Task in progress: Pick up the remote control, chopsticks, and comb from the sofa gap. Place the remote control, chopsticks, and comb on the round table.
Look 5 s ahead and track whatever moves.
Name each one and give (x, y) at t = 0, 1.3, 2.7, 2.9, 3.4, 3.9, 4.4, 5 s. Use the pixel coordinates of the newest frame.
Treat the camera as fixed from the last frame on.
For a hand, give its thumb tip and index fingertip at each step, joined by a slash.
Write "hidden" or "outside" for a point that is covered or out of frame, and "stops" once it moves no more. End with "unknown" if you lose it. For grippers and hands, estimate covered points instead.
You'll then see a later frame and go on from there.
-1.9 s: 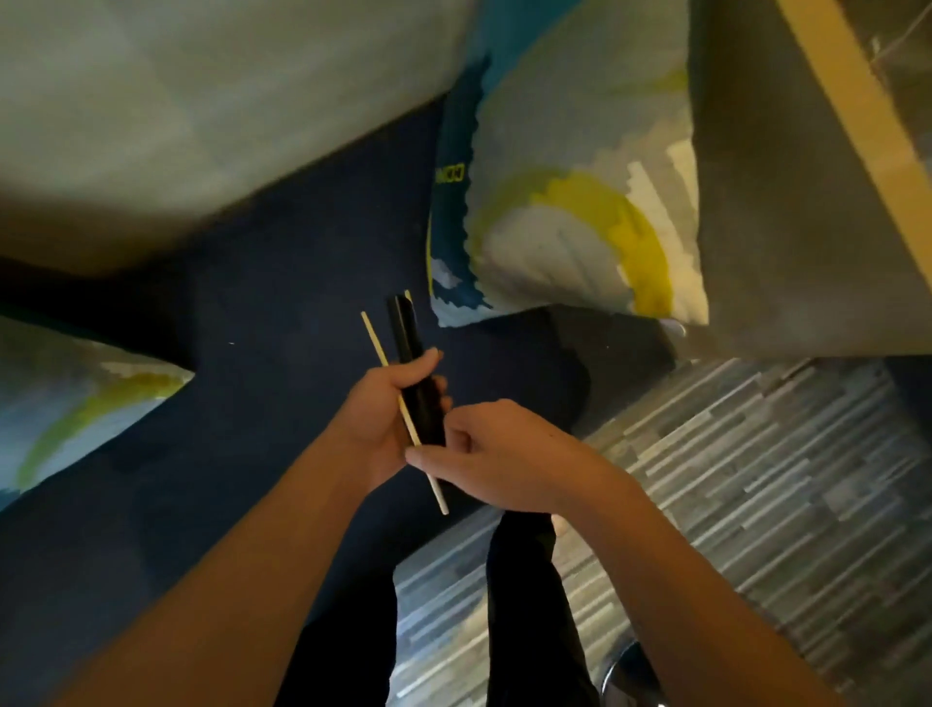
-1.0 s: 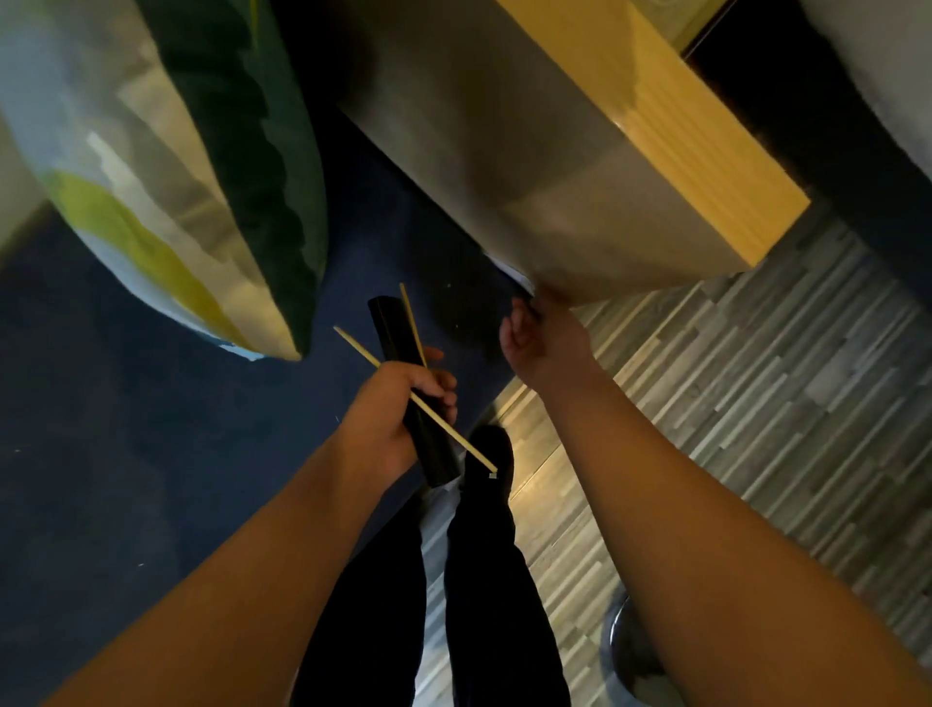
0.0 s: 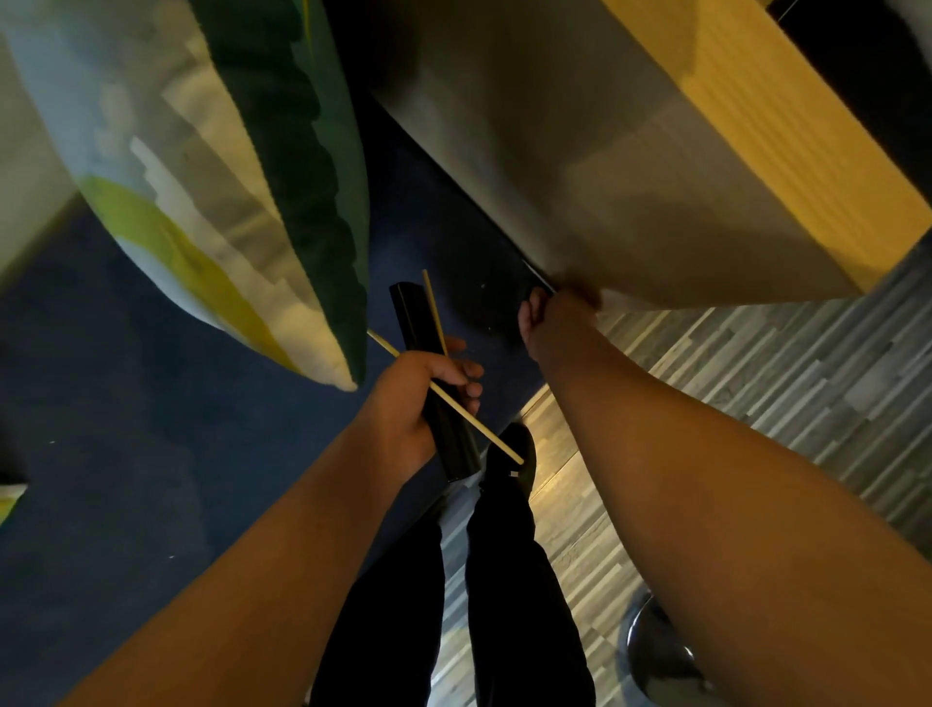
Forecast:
black remote control: (434, 379) (539, 445) hidden hidden hidden hidden hidden hidden
wooden chopstick: (446, 396) (532, 449) hidden hidden hidden hidden hidden hidden
wooden chopstick: (440, 335) (563, 391) hidden hidden hidden hidden hidden hidden
white comb: (539, 277) (670, 376) hidden hidden hidden hidden hidden hidden
left hand: (465, 384)/(468, 350) (596, 454)/(590, 403) unknown
right hand: (550, 303)/(545, 297) (678, 444)/(700, 460) unknown

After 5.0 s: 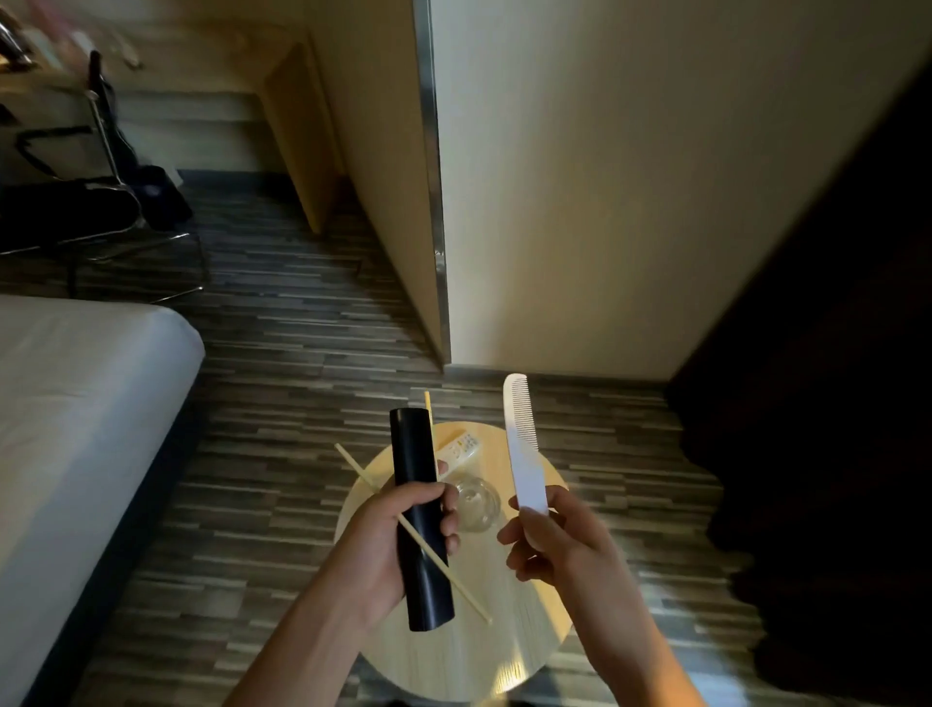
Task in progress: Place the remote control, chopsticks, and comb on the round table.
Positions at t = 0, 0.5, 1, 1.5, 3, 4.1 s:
black remote control: (421, 519) (426, 597) (432, 654) (430, 619) (427, 622) (418, 620)
wooden chopstick: (414, 534) (421, 606) (428, 657) (427, 621) (452, 593) (443, 607)
wooden chopstick: (434, 449) (440, 553) (445, 617) (442, 586) (441, 604) (440, 608)
white comb: (524, 458) (506, 570) (497, 604) (509, 592) stops
left hand: (454, 492)/(453, 464) (450, 574)/(453, 558) (452, 636)/(460, 630) (450, 600)/(456, 592) (449, 610)/(450, 597) (448, 612)/(438, 597)
right hand: (525, 512)/(507, 507) (500, 611)/(495, 605) (493, 634)/(489, 631) (515, 612)/(509, 622) (457, 609)/(451, 624) (443, 628)/(443, 636)

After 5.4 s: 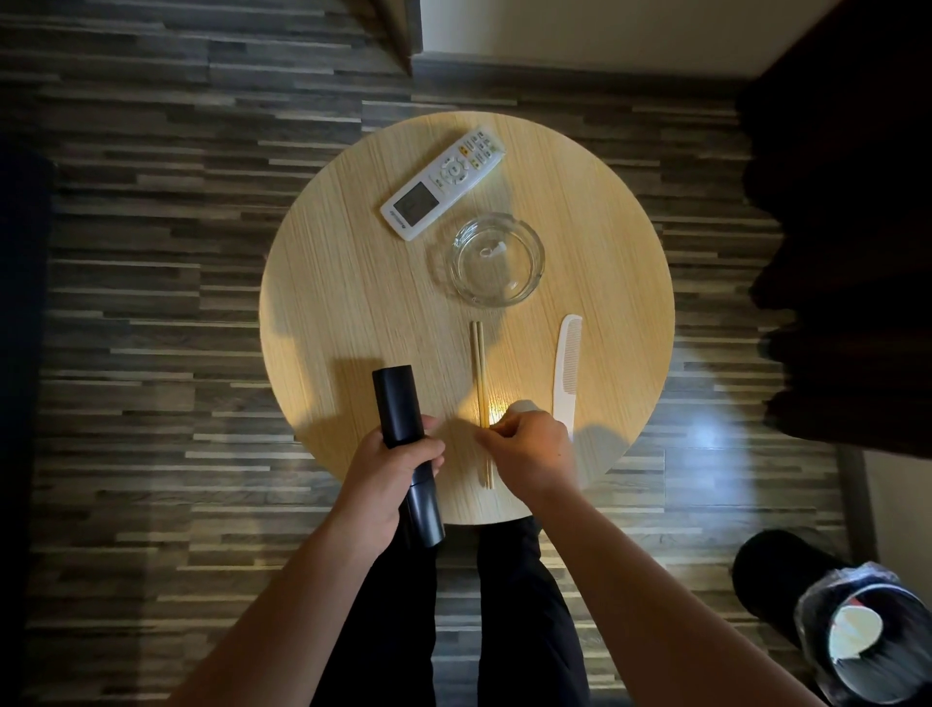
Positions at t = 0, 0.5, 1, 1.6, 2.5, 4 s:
black remote control: (408, 455) (400, 444) (397, 443) (422, 441) (408, 418) (394, 407)
white comb: (566, 379) (566, 379) (565, 376) (563, 383) (566, 407) (566, 407)
left hand: (445, 445)/(438, 425) (438, 435)/(429, 414) (426, 420)/(423, 421) (427, 406)/(427, 409) (431, 409)/(398, 387) (431, 401)/(377, 371)
right hand: (476, 423)/(486, 441) (473, 426)/(492, 432) (546, 390)/(576, 393) (563, 415)/(571, 418) (412, 461)/(408, 433) (473, 440)/(481, 446)

